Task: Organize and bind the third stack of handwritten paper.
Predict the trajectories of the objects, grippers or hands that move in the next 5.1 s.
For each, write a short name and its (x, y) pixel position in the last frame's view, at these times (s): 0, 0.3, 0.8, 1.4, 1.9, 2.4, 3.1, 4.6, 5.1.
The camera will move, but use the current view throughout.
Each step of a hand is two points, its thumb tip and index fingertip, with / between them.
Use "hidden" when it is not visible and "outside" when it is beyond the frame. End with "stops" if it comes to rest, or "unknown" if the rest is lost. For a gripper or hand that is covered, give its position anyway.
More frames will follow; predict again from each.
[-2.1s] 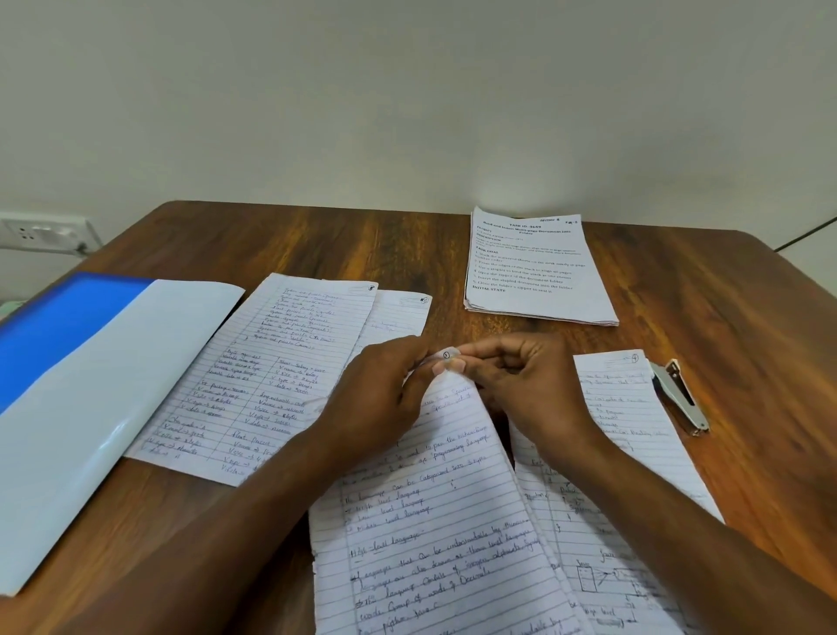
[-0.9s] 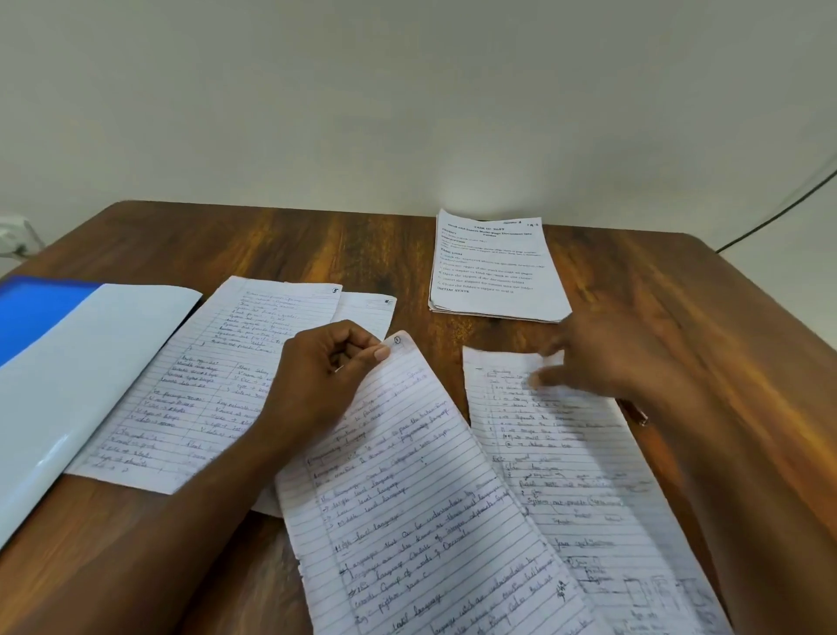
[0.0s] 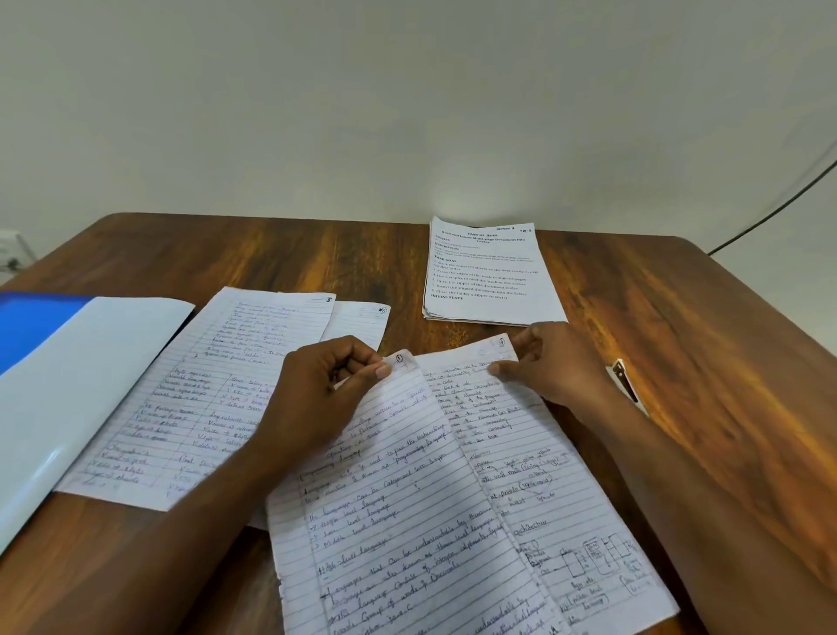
handwritten lined sheet numbered 1: (399, 537) (406, 527) (410, 526) (428, 527) (435, 525) (430, 527) (309, 501) (315, 531) (345, 508)
handwritten lined sheet with diagram: (517, 478) (494, 473) (485, 493) hidden hidden hidden hidden hidden hidden
handwritten lined sheet with two columns: (207, 389) (207, 389) (207, 389) (207, 389) (207, 389) (207, 389) (207, 389) (415, 469) hidden
left hand: (386, 366)/(384, 370) (383, 360)/(379, 363) (389, 357)/(386, 354) (385, 354)/(380, 362) (378, 362)/(375, 341) (380, 363)/(384, 348) (277, 316)/(290, 319) (324, 357)/(335, 366) (337, 343)/(347, 338)
right hand: (488, 369)/(510, 359) (477, 347)/(481, 350) (430, 362)/(425, 359) (432, 369)/(419, 363) (416, 375)/(409, 374) (420, 378)/(408, 370) (346, 408)/(333, 384) (404, 357)/(413, 348) (385, 358)/(381, 347)

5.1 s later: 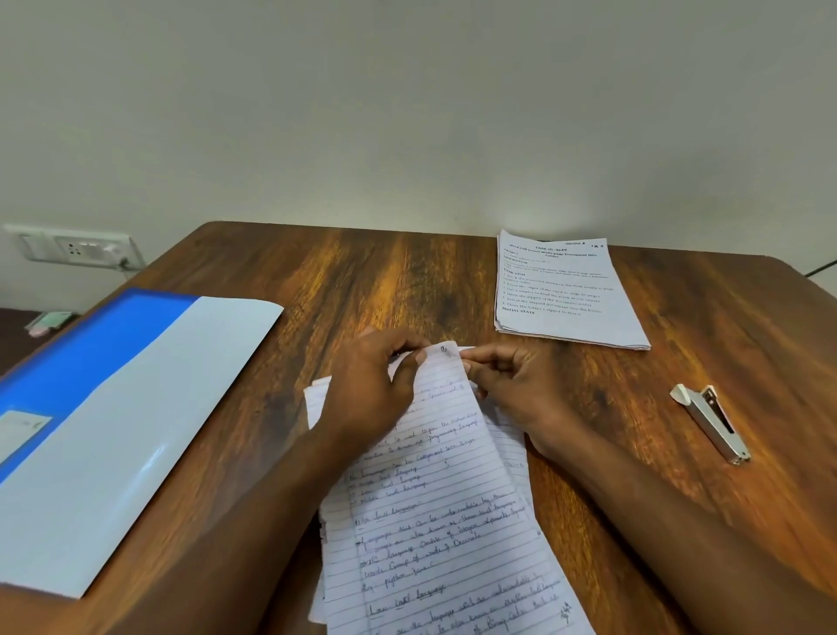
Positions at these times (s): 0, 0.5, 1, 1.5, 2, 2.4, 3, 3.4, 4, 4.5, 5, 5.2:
handwritten lined sheet numbered 1: (425, 511) (425, 514) (428, 513) (439, 519) (437, 519) (434, 515) (440, 520) (432, 506) (431, 500) (448, 435) (478, 422) (477, 427)
handwritten lined sheet numbered 4: (507, 452) (507, 452) (507, 452) (507, 452) (505, 423) (508, 413) (493, 351) hidden hidden hidden hidden hidden
left hand: (421, 350)/(430, 346) (425, 360)/(430, 355) (425, 358)/(428, 340) (423, 360)/(439, 349) (422, 360)/(437, 353) (426, 356)/(439, 349) (439, 355)/(447, 338) (439, 346)/(445, 335) (438, 344)/(442, 334) (425, 326)/(348, 274) (444, 367)/(444, 344) (445, 371)/(444, 347)
right hand: (464, 368)/(461, 356) (466, 363)/(461, 354) (468, 359)/(458, 351) (463, 367)/(461, 353) (504, 368)/(518, 359) (500, 345)/(497, 343) (481, 352)/(477, 355) (483, 354)/(461, 344) (459, 362)/(470, 365) (525, 304)/(516, 297) (552, 285)/(544, 299) (555, 287)/(545, 295)

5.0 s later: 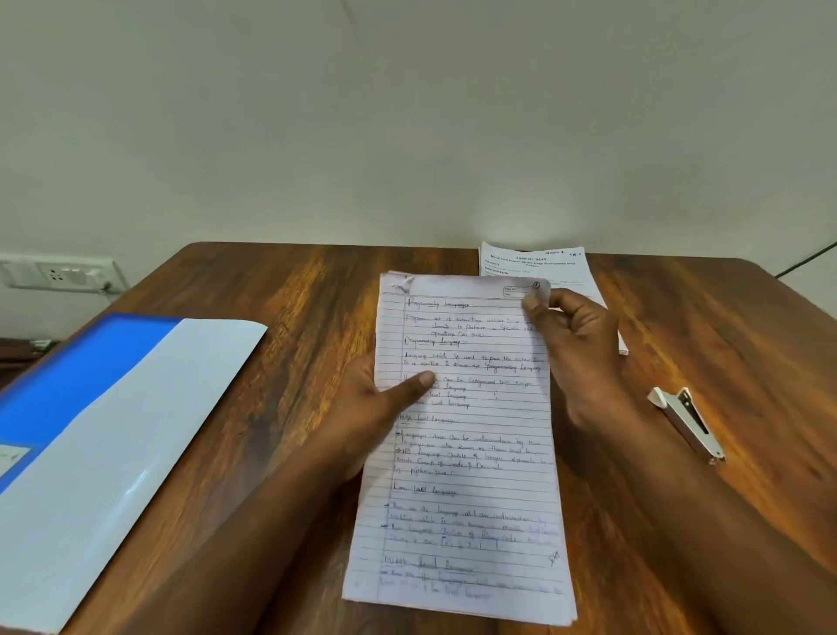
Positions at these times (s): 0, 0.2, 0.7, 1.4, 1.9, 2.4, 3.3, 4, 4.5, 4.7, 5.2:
handwritten lined sheet numbered 1: (460, 435) (459, 440) (420, 369) (425, 297) (421, 273) (389, 312) (409, 321) (392, 311) (379, 305) (374, 301) (398, 301)
left hand: (425, 382)/(426, 359) (426, 385)/(426, 362) (376, 336)/(370, 322) (400, 344)/(400, 325) (395, 356)/(394, 338) (386, 383)/(384, 349) (401, 396)/(404, 367) (382, 383)/(380, 350) (375, 379)/(374, 341) (373, 372)/(365, 335) (391, 377)/(385, 342)
right hand: (527, 298)/(521, 312) (530, 299)/(521, 308) (487, 336)/(477, 330) (471, 343)/(468, 319) (471, 354)/(463, 334) (489, 362)/(476, 340) (466, 355)/(477, 330) (475, 367)/(460, 356) (468, 369)/(463, 356) (477, 374)/(471, 351) (496, 353)/(484, 355)

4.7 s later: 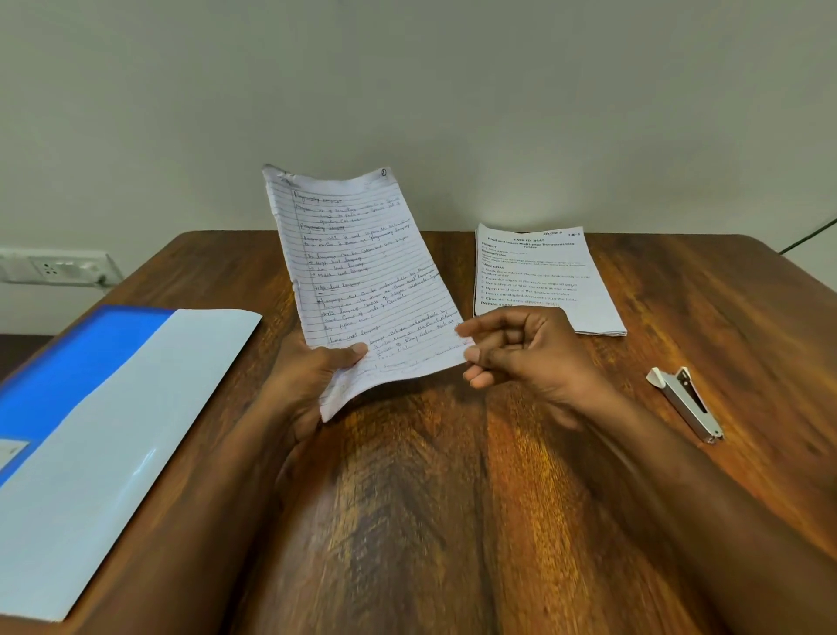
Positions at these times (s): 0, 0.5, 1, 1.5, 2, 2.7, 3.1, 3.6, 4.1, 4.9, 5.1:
handwritten lined sheet numbered 1: (366, 285) (391, 285) (477, 296) (490, 289) (492, 294) (491, 375) (469, 421) (469, 480) stops
left hand: (368, 357)/(359, 320) (385, 362)/(379, 327) (417, 390)/(416, 371) (410, 418)/(417, 381) (418, 415)/(422, 374) (413, 402)/(411, 391) (366, 337)/(367, 333) (387, 357)/(384, 352) (380, 340)/(382, 339) (375, 350)/(374, 347) (373, 351)/(373, 348)
right hand: (472, 357)/(465, 334) (490, 336)/(479, 337) (519, 312)/(513, 306) (530, 308)/(524, 299) (535, 307)/(529, 300) (505, 312)/(508, 314) (482, 352)/(474, 347) (488, 341)/(489, 326) (477, 348)/(480, 336) (497, 322)/(487, 321) (499, 323)/(484, 327)

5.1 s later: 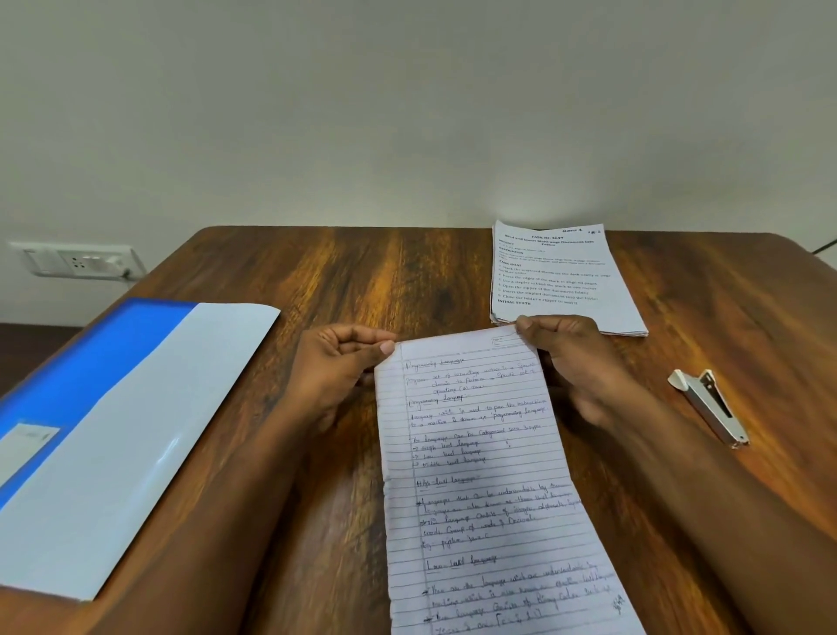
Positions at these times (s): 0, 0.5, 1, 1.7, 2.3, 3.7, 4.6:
handwritten lined sheet numbered 1: (479, 482) (488, 489) (475, 435) (464, 278) (475, 276) (396, 361) (376, 376)
left hand: (390, 348)/(390, 344) (395, 353)/(391, 348) (367, 320)/(364, 310) (418, 324)/(425, 310) (362, 315)/(351, 295) (412, 360)/(358, 309) (494, 412)/(498, 394)
right hand: (517, 321)/(502, 326) (509, 330)/(503, 321) (489, 361)/(473, 345) (535, 272)/(525, 268) (568, 269)/(568, 243) (514, 387)/(511, 376) (634, 375)/(671, 353)

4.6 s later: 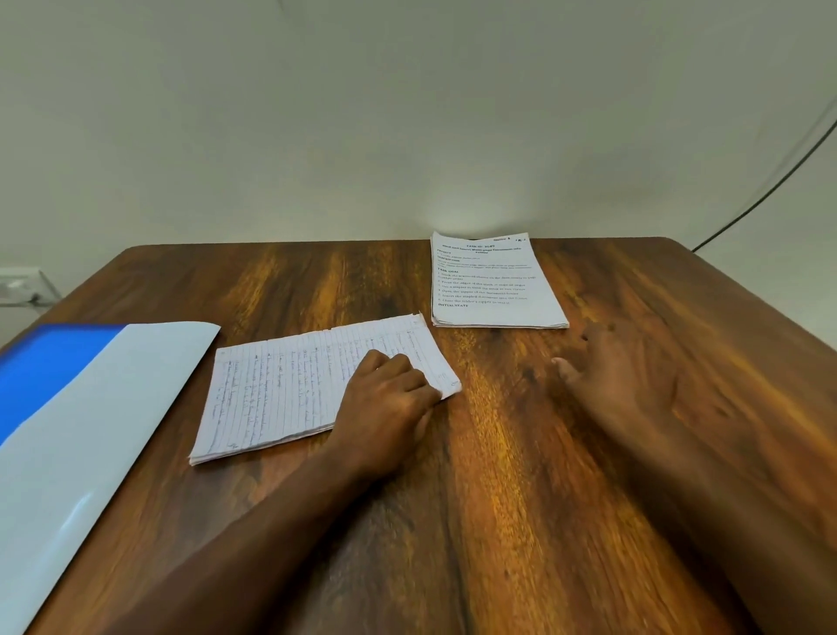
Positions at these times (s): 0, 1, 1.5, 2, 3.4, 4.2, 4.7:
handwritten lined sheet numbered 1: (320, 384) (314, 389) (313, 389) (316, 388) (319, 402) stops
white and metal stapler: hidden (555, 376) (482, 425) (460, 412) (471, 410) (603, 383) (607, 387)
left hand: (435, 406)/(438, 388) (427, 406)/(432, 390) (430, 408)/(431, 396) (431, 407)/(429, 403) (430, 417)/(423, 414) (428, 419)/(429, 403) (428, 414)/(426, 402)
right hand: (554, 361)/(582, 338) (539, 378)/(555, 369) (464, 404)/(466, 422) (441, 393)/(448, 410) (452, 394)/(459, 405) (580, 375)/(607, 383) (434, 378)/(444, 394)

